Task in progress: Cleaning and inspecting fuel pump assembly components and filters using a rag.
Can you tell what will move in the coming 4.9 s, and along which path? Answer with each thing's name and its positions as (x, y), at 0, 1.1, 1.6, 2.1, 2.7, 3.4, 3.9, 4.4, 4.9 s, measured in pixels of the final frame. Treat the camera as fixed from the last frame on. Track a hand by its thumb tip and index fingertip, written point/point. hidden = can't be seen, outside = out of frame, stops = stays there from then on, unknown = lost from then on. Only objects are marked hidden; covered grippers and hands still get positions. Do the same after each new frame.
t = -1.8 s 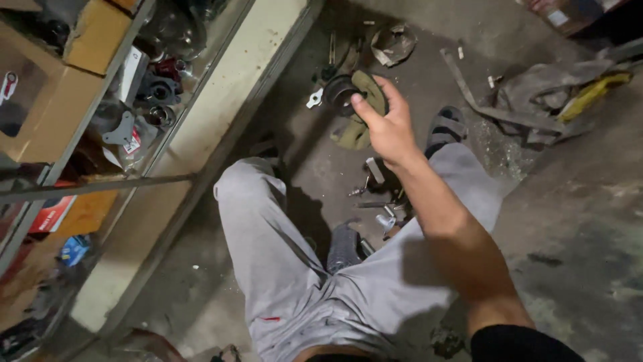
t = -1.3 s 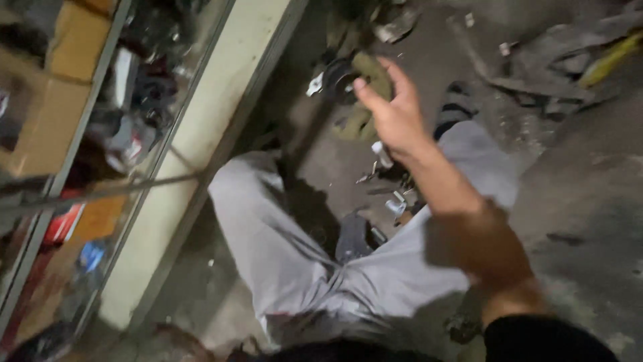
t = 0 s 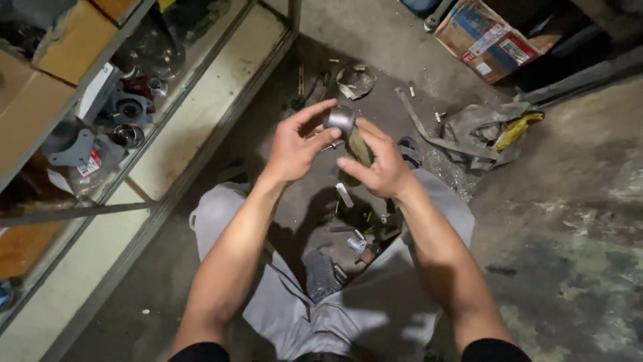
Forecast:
dark metal cylindrical cup: (340, 122) hidden hidden hidden (358, 122) (340, 123) (341, 123) (351, 131) (330, 116)
olive green and dark rag: (358, 149) (385, 144) hidden hidden (382, 113) (360, 110) (362, 108) (372, 129) (352, 147)
left hand: (337, 133)/(333, 103) (342, 139)/(340, 128) unknown
right hand: (346, 160)/(343, 130) (366, 158)/(376, 142) unknown

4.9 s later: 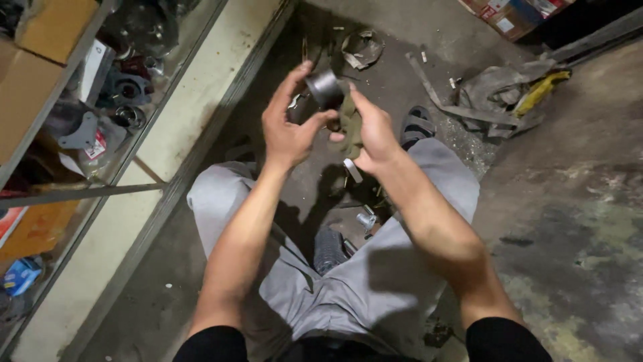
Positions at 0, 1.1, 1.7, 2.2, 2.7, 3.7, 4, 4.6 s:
dark metal cylindrical cup: (325, 88) (332, 121) (329, 138) (340, 127) (334, 128) (341, 118) (330, 105) (328, 108)
olive green and dark rag: (350, 121) (361, 120) (354, 146) (365, 142) (366, 127) (401, 85) (350, 108) (379, 91)
left hand: (331, 110)/(302, 65) (324, 133)/(328, 103) (322, 148)/(322, 119) (323, 151)/(333, 122) (337, 153)/(320, 111) (347, 133)/(339, 100) (329, 113)/(330, 94) (333, 127)/(322, 87)
right hand: (359, 87)/(341, 92) (351, 131)/(359, 105) (346, 151)/(341, 148) (362, 120)/(349, 125) (357, 136)/(355, 133) (406, 74)/(399, 64) (344, 124)/(343, 106) (379, 102)/(374, 78)

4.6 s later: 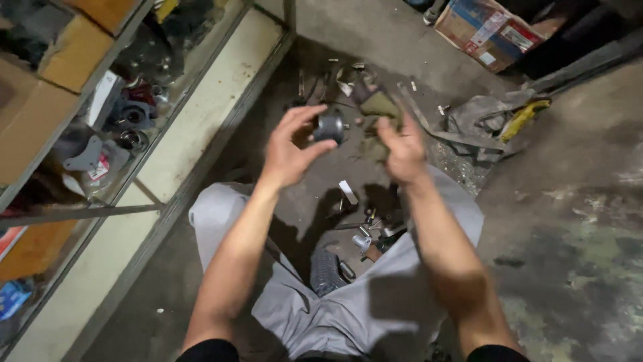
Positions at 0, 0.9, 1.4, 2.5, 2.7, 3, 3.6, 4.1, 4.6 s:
dark metal cylindrical cup: (330, 127) (356, 141) (337, 117) (332, 109) (330, 117) (355, 147) (344, 120) (358, 126) (343, 129)
olive green and dark rag: (378, 113) (369, 115) (353, 138) (378, 124) (348, 124) (375, 119) (381, 120) (390, 109) (355, 107)
left hand: (334, 145)/(325, 107) (359, 163)/(349, 125) (339, 135)/(321, 109) (337, 127)/(324, 91) (343, 144)/(336, 95) (348, 163)/(355, 123) (346, 130)/(334, 106) (350, 142)/(344, 110) (343, 132)/(331, 108)
right hand: (378, 123)/(374, 101) (386, 104)/(357, 108) (368, 115)/(349, 110) (378, 125)/(368, 111) (354, 132)/(355, 114) (365, 123)/(364, 106) (366, 114)/(363, 110) (422, 97)/(380, 89) (374, 116)/(349, 102)

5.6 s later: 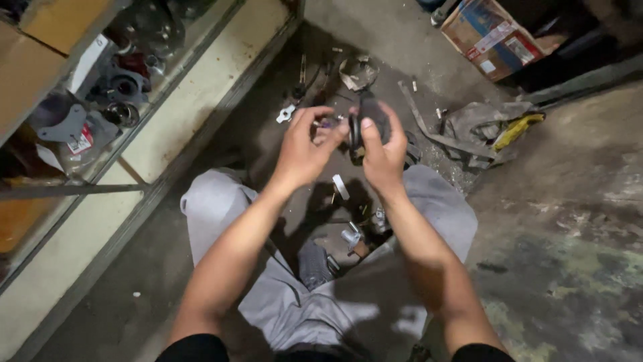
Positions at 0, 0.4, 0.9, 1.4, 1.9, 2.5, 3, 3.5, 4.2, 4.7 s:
dark metal cylindrical cup: (357, 133) (350, 147) (348, 151) (355, 156) (347, 126) (336, 133) (334, 164) (353, 175) (360, 183) (324, 139)
olive green and dark rag: (373, 119) (364, 135) (357, 169) (369, 164) (390, 138) (353, 156) (351, 179) (386, 187) (380, 192) (393, 128)
left hand: (345, 136)/(336, 113) (341, 146)/(347, 132) (346, 170)/(364, 134) (352, 175)/(368, 141) (338, 145)/(334, 104) (323, 131)/(326, 121) (327, 167)/(327, 149) (340, 196)/(355, 158) (346, 185)/(351, 164) (316, 148)/(320, 139)
right hand: (364, 123)/(360, 109) (356, 142)/(361, 119) (367, 128)/(348, 125) (374, 122)/(363, 126) (410, 111)/(382, 115) (347, 173)/(344, 133) (346, 188)/(336, 182) (381, 175)/(373, 197) (359, 208)/(351, 189) (398, 141)/(393, 133)

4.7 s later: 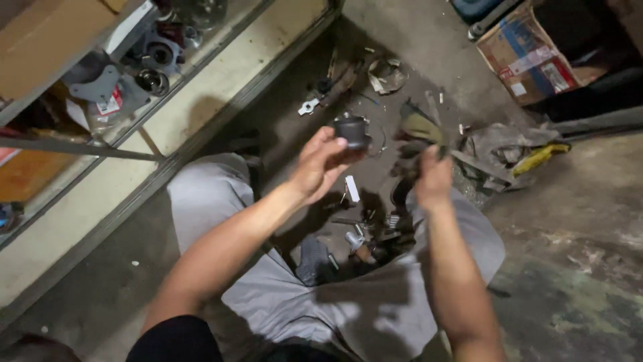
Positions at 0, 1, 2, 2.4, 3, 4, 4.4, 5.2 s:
dark metal cylindrical cup: (351, 133) (348, 121) (367, 129) (361, 125) (364, 126) (392, 131) (376, 109) (302, 71)
olive green and dark rag: (420, 131) (367, 128) (373, 156) (367, 163) (381, 154) (382, 156) (382, 154) (332, 148)
left hand: (341, 141)/(345, 132) (348, 115)/(354, 109) (374, 149)/(365, 113) (366, 144)/(357, 112) (361, 149)/(355, 112) (381, 156)/(383, 113) (378, 128)/(358, 95) (308, 84)/(278, 61)
right hand: (424, 144)/(418, 136) (364, 143)/(368, 105) (385, 116)/(368, 112) (376, 120)/(364, 120) (390, 115)/(366, 126) (396, 113)/(362, 110) (405, 126)/(370, 111) (331, 163)/(328, 150)

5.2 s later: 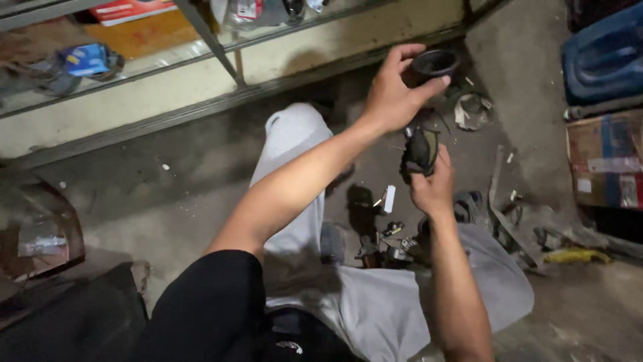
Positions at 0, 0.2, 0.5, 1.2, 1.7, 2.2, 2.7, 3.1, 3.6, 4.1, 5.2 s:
dark metal cylindrical cup: (433, 68) (391, 44) (322, 32) (286, 1) (287, 7) hidden hidden hidden outside stops
olive green and dark rag: (421, 150) (420, 148) (417, 152) (413, 151) (420, 153) (411, 191) (406, 212) (385, 205) (392, 209) hidden (473, 149)
small round fuel pump part: hidden (379, 206) (379, 206) (379, 206) (379, 206) (379, 206) (379, 206) (379, 208) (379, 211) (379, 214) (434, 118)
left hand: (445, 81)/(424, 48) (403, 66)/(384, 17) (338, 47)/(321, 13) (294, 12)/outside (292, 17)/outside (393, 143)/(400, 121) (399, 170)/(409, 145) (399, 167)/(405, 140) (409, 166)/(415, 141) (401, 173)/(407, 148) (459, 140)/(456, 117)

